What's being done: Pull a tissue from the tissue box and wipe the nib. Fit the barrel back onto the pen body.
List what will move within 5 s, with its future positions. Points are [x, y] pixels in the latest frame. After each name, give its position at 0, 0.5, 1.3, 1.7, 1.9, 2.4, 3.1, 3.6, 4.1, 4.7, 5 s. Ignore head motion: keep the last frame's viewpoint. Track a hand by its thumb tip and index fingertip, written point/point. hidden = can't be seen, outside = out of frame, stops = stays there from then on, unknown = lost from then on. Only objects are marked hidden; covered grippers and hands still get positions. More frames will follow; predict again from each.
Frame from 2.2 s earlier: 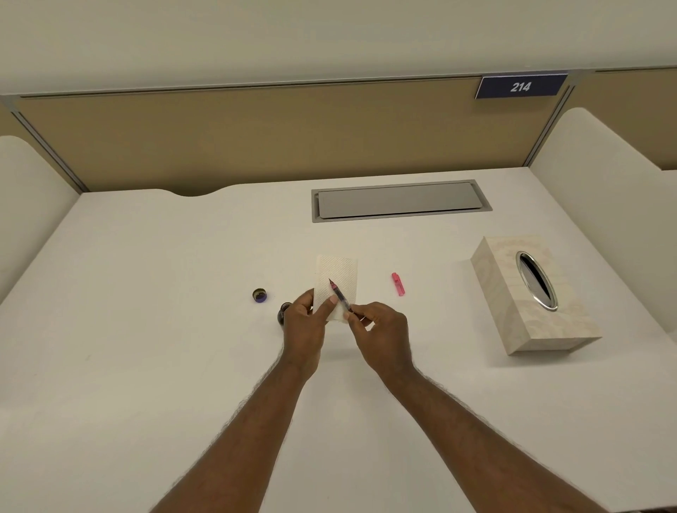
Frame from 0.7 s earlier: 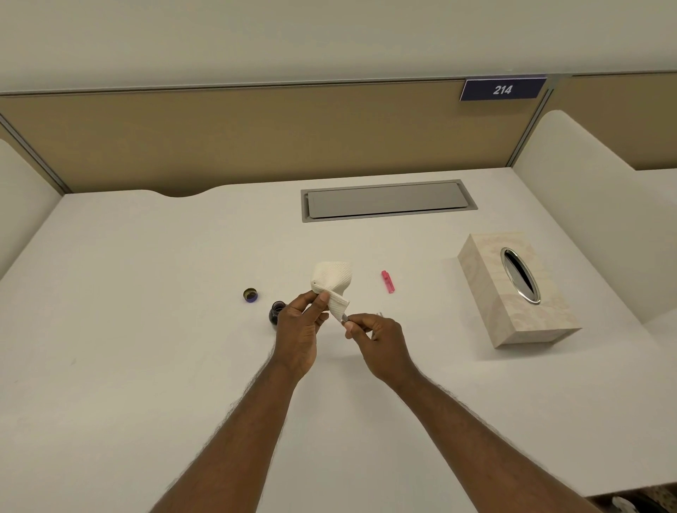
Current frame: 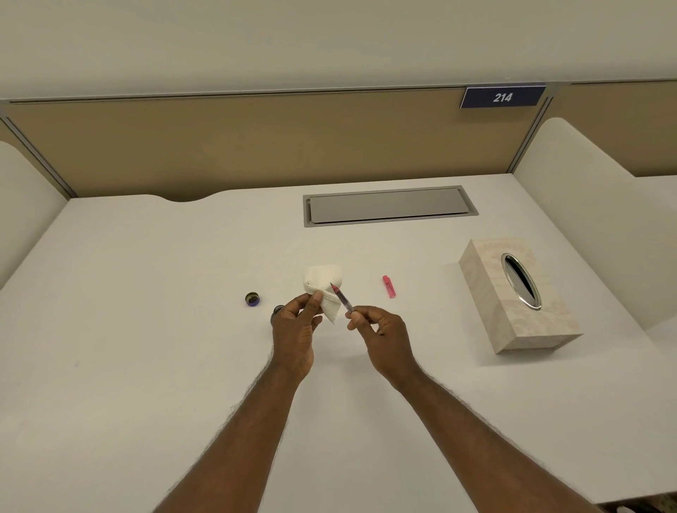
white tissue: [324, 288] [323, 288] [328, 302] [329, 301] [329, 302] [323, 306] [334, 326] [334, 328] [327, 331] [303, 319] [309, 308]
fountain pen body with pink nib section: [345, 303] [335, 305] [333, 310] [331, 312] [333, 312] [352, 306] [353, 305] [341, 311] [337, 319] [317, 306] [322, 294]
translucent pen barrel: hidden hidden hidden hidden hidden hidden hidden hidden [386, 334] [362, 331] [362, 334]
left hand: [319, 294]/[324, 296] [321, 298]/[328, 299] [318, 299]/[330, 298] [318, 298]/[330, 299] [318, 298]/[330, 302] [313, 293]/[320, 299] [332, 304]/[337, 297] [335, 301]/[344, 305] [325, 301]/[335, 306] [300, 287]/[311, 295] [306, 276]/[316, 285]
right hand: [356, 314]/[348, 324] [345, 317]/[339, 320] [343, 321]/[338, 331] [341, 322]/[338, 337] [344, 323]/[338, 338] [358, 319]/[349, 322] [360, 317]/[351, 318] [349, 322]/[341, 324] [383, 344]/[394, 346] [373, 347]/[373, 348] [373, 350]/[374, 351]

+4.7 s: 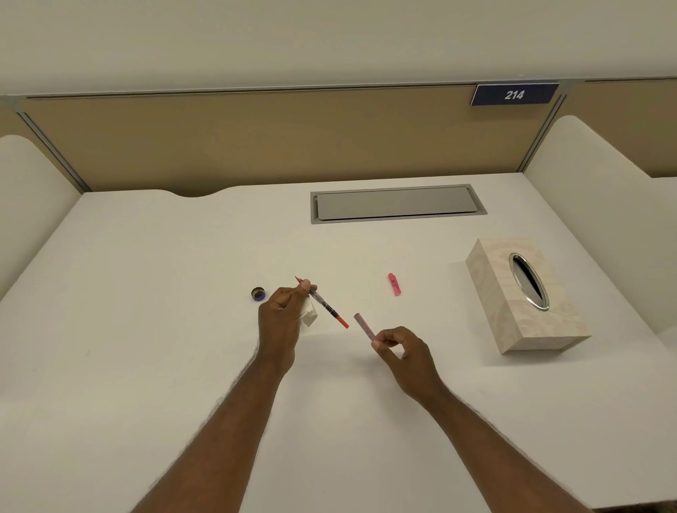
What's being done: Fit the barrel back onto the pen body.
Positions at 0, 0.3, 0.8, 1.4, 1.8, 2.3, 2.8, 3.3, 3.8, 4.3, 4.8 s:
white tissue: [308, 314] [313, 303] [326, 300] [346, 317] [346, 319] [344, 321] stops
fountain pen body with pink nib section: [322, 301] [327, 290] [338, 290] [352, 295] [350, 294] [345, 294] [340, 296] stops
translucent pen barrel: [366, 328] [366, 331] [373, 330] [375, 318] [375, 318] [375, 319] [370, 319] [364, 317] stops
left hand: [305, 282]/[316, 291] [312, 271]/[321, 280] [326, 271]/[335, 276] [350, 290]/[357, 293] [351, 294]/[354, 292] [347, 293]/[348, 293] [342, 294]/[346, 296] stops
right hand: [376, 344]/[377, 345] [377, 347]/[377, 348] [382, 344]/[384, 346] [386, 335]/[385, 339] [385, 334]/[386, 335] [382, 338]/[389, 333] [377, 334]/[383, 329] [378, 327]/[372, 336] [372, 327]/[371, 329] [371, 324]/[374, 322] [374, 322]/[371, 325]

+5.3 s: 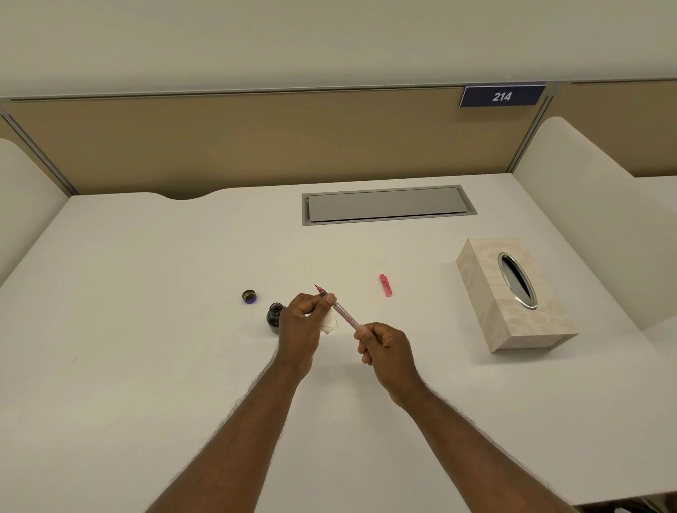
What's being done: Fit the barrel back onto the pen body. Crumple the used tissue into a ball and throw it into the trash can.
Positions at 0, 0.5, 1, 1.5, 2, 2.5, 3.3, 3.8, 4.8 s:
white tissue: [329, 324] [334, 332] [336, 336] [323, 344] [324, 346] [326, 357] [319, 401] [220, 481] outside
fountain pen body with pink nib section: [327, 296] [334, 303] [356, 299] [393, 306] [391, 309] [384, 311] [384, 311] [384, 311] hidden
translucent pen barrel: [349, 318] [350, 323] [368, 319] [398, 322] [398, 325] [396, 331] [393, 341] [393, 341] hidden
left hand: [331, 296]/[335, 298] [339, 305]/[341, 307] [344, 313]/[339, 310] [333, 322]/[329, 319] [333, 324]/[330, 320] [332, 333]/[336, 328] [332, 399]/[311, 368] [198, 473]/[206, 471] outside
right hand: [361, 330]/[355, 341] [352, 332]/[357, 327] [367, 325]/[371, 324] [398, 333]/[398, 341] [397, 334]/[398, 344] [352, 334]/[356, 327] [319, 384]/[323, 387] [216, 458]/[223, 463] outside

